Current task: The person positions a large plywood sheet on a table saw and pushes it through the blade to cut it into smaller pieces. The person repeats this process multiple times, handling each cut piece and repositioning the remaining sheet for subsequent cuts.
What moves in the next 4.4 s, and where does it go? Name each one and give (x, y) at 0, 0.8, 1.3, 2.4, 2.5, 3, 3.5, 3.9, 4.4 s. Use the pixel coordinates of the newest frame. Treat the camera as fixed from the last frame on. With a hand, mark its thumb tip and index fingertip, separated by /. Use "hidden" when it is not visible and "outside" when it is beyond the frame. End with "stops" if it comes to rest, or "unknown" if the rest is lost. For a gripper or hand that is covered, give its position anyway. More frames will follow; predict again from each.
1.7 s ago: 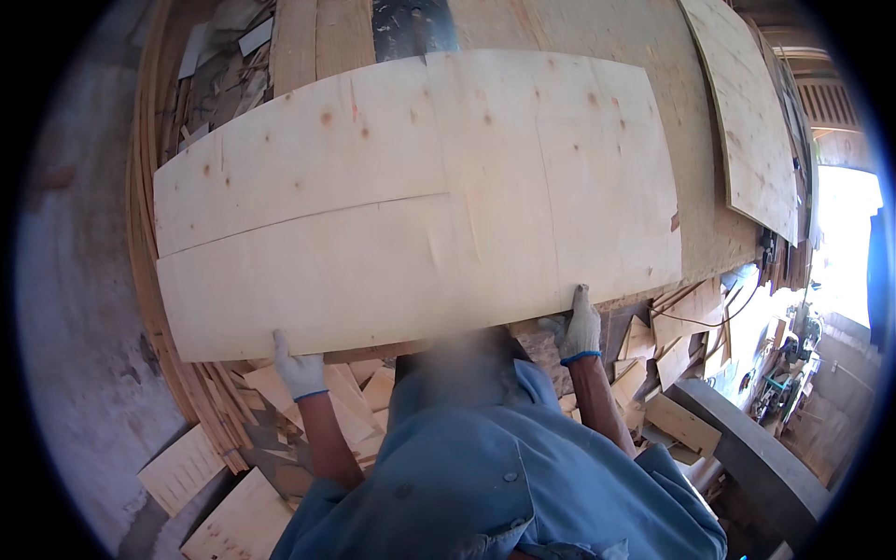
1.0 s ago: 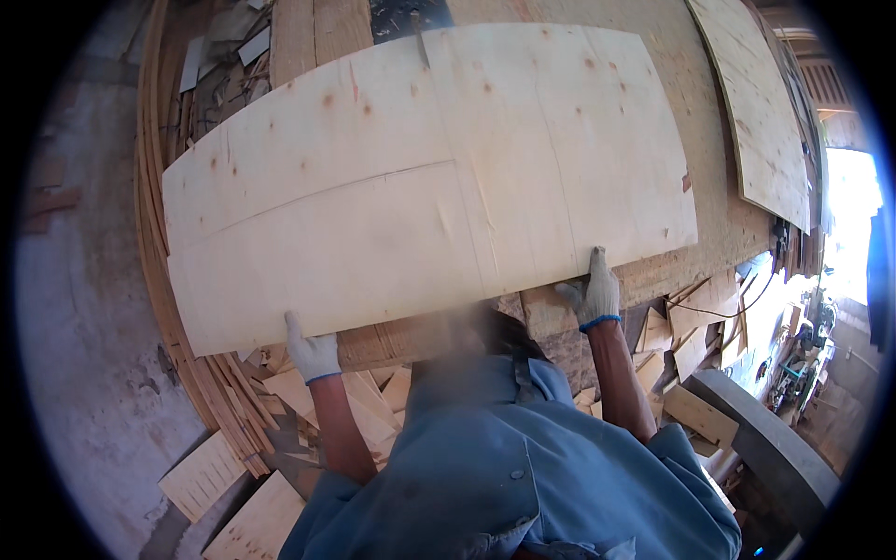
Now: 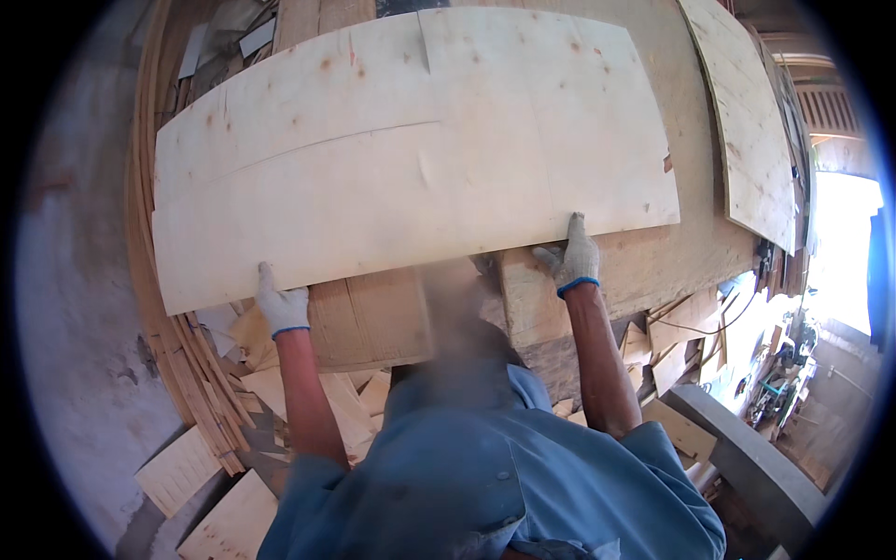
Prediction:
large pale plywood sheet: (427, 137) (420, 108) (411, 101) (360, 127) (380, 124) (378, 122) (376, 109) (371, 110) (367, 105)
left hand: (262, 264)/(267, 255) (259, 226)/(261, 221) (257, 214)/(260, 207) (281, 260)/(299, 275) (266, 258)/(274, 275) (158, 249)/(165, 252) (154, 240)/(165, 240) (155, 238)/(168, 237) (153, 230)/(166, 229)
right hand: (578, 214)/(557, 220) (572, 174)/(556, 179) (568, 161)/(550, 170) (545, 171)/(552, 173) (545, 174)/(552, 176) (553, 180)/(559, 179) (554, 157)/(559, 155) (552, 152)/(558, 152) (553, 142)/(557, 144)

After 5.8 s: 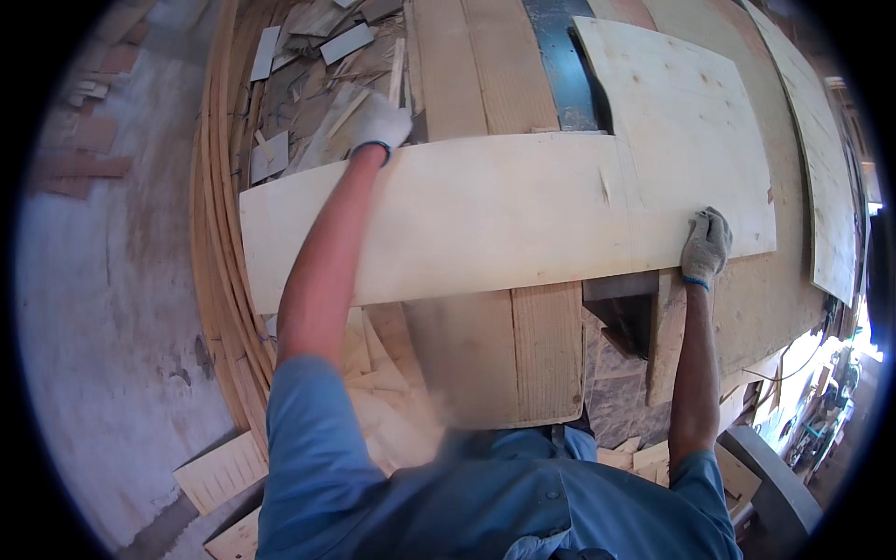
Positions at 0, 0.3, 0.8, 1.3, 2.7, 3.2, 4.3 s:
large pale plywood sheet: (588, 189) (589, 184) (618, 183) (799, 391) (799, 391) (786, 321) (800, 325)
knotty rectangular plywood piece: (333, 129) (341, 97) (232, 41) (475, 261) (807, 207) stops
left hand: (408, 110)/(387, 111) (318, 91)/(304, 95) (80, 178)/(74, 137) (544, 519)/(585, 506) (360, 302)/(373, 288) (361, 274)/(366, 268) (369, 275)/(370, 269)
right hand: (703, 217)/(704, 216) (702, 217)/(703, 214) (707, 213)/(706, 212) (724, 411)/(653, 351) (718, 301)/(693, 299) (704, 252)/(680, 251) (696, 244)/(679, 250)

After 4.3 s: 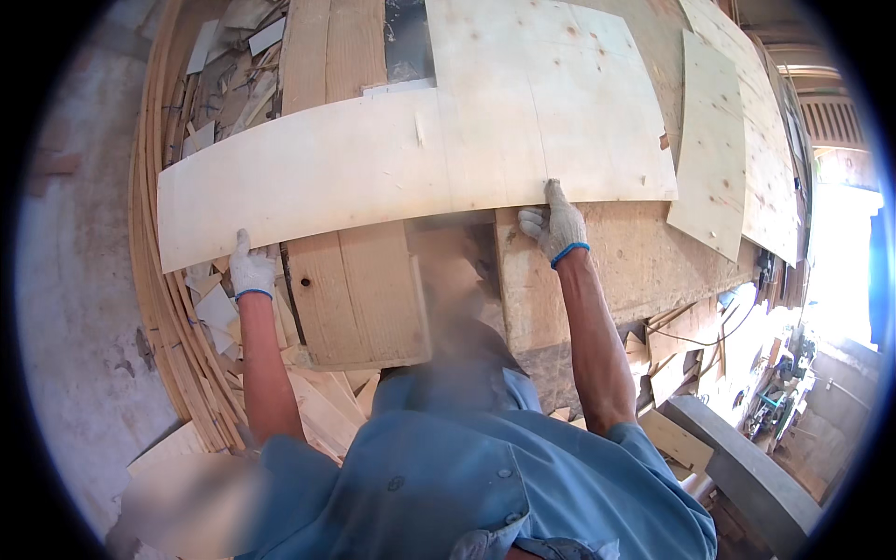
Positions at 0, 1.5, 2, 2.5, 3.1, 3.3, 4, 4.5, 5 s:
large pale plywood sheet: (469, 133) (456, 82) (451, 70) (449, 64) (446, 56) (446, 52) (440, 41) (443, 35) (437, 28)
left hand: (241, 229)/(247, 227) (252, 200)/(258, 194) (265, 185)/(271, 182) (267, 183)/(270, 177) (270, 171)/(272, 165) (268, 165)/(269, 159) (269, 147)/(269, 142) (270, 130)/(270, 125) (269, 114)/(271, 111)
right hand: (554, 180)/(538, 189) (551, 146)/(533, 152) (547, 131)/(531, 136) (548, 126)/(533, 132) (540, 112)/(532, 117) (543, 104)/(531, 114) (538, 87)/(527, 97) (538, 75)/(526, 84) (532, 55)/(523, 67)

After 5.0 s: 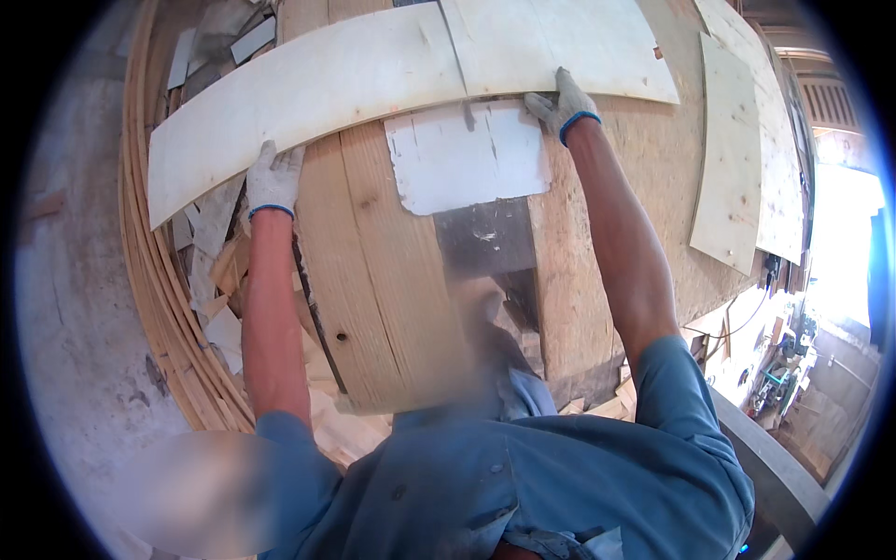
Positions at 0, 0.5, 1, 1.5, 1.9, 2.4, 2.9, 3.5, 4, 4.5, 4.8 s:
large pale plywood sheet: (469, 45) (581, 15) (674, 48) stops
plain long plywood strip: hidden (293, 153) (377, 286) (373, 240) (362, 212) (363, 205) (360, 188) (377, 227) (386, 243) (415, 261) (432, 271)
left hand: (270, 144)/(272, 138) (254, 216)/(258, 209) (368, 371)/(363, 357) (375, 328)/(373, 316) (361, 291)/(361, 283) (362, 280)/(360, 270) (337, 263)/(341, 259) (370, 313)/(375, 299) (383, 338)/(386, 320) (361, 343)/(366, 324) (388, 346)/(385, 328)
right hand: (563, 71)/(551, 81) (609, 58)/(594, 61) (607, 226)/(589, 228) (564, 216)/(554, 226) (560, 200)/(550, 210) (561, 198)/(550, 205) (573, 174)/(562, 191) (569, 271)/(559, 281) (562, 293)/(554, 281) (551, 344)/(554, 320) (570, 356)/(559, 353)

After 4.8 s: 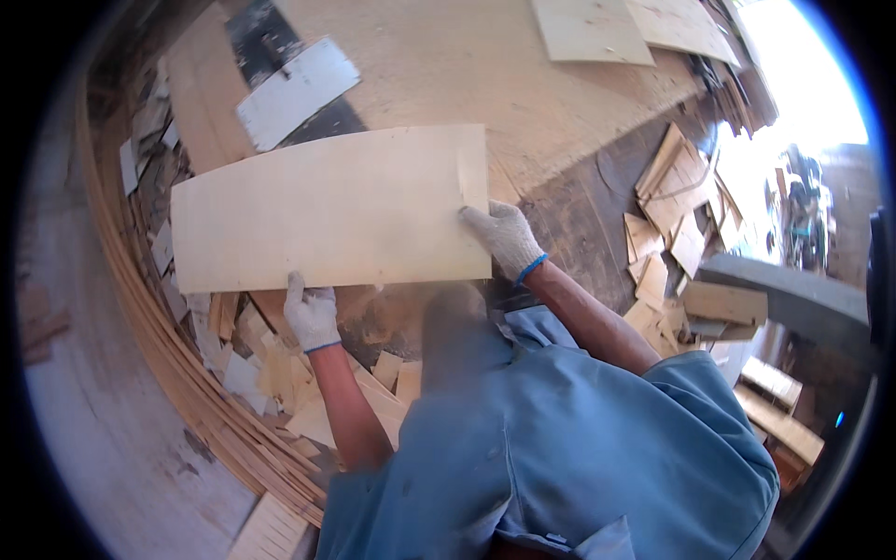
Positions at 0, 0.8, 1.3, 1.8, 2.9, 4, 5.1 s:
knotty rectangular plywood piece: (591, 25) (591, 25) (591, 25) (591, 25) (550, 1) (470, 135) (439, 128)
plain long plywood strip: (333, 210) (567, 167) (709, 186) (687, 181) stops
left hand: (294, 274)/(292, 262) (639, 269)/(634, 261) (691, 236)/(681, 224) (575, 174)/(565, 175) (521, 77)/(529, 79) (474, 252)/(475, 256) (466, 239)/(474, 241)
right hand: (465, 212)/(461, 218) (592, 342)/(585, 334) (702, 282)/(688, 272) (613, 218)/(606, 220) (632, 53)/(628, 64) (591, 221)/(585, 227) (573, 171)/(573, 174)

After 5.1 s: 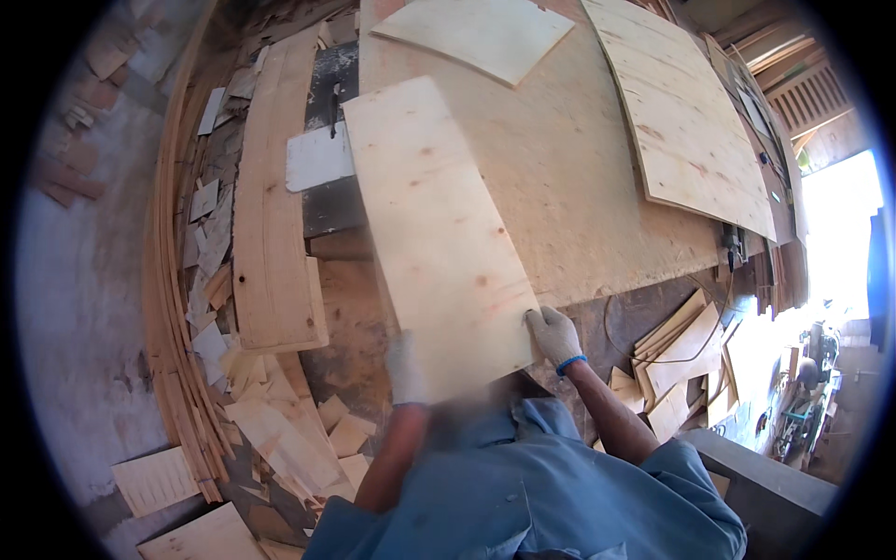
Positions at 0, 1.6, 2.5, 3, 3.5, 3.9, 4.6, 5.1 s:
large pale plywood sheet: (479, 32) (480, 49) (612, 66) stops
knotty rectangular plywood piece: (441, 231) (413, 220) (413, 220) (413, 220) (440, 227) (412, 244) (338, 257) (330, 254)
left hand: (406, 337)/(415, 341) (524, 98)/(501, 83) (526, 113)/(520, 113) (398, 359)/(388, 354) (428, 379)/(436, 376) (362, 399)/(374, 386) (263, 400)/(257, 396) (230, 376)/(244, 360)
right hand: (530, 316)/(534, 318) (553, 21)/(564, 23) (688, 192)/(688, 194) (569, 292)/(569, 295) (532, 311)/(533, 309) (478, 350)/(481, 355) (435, 148)/(446, 135) (436, 172)/(447, 173)

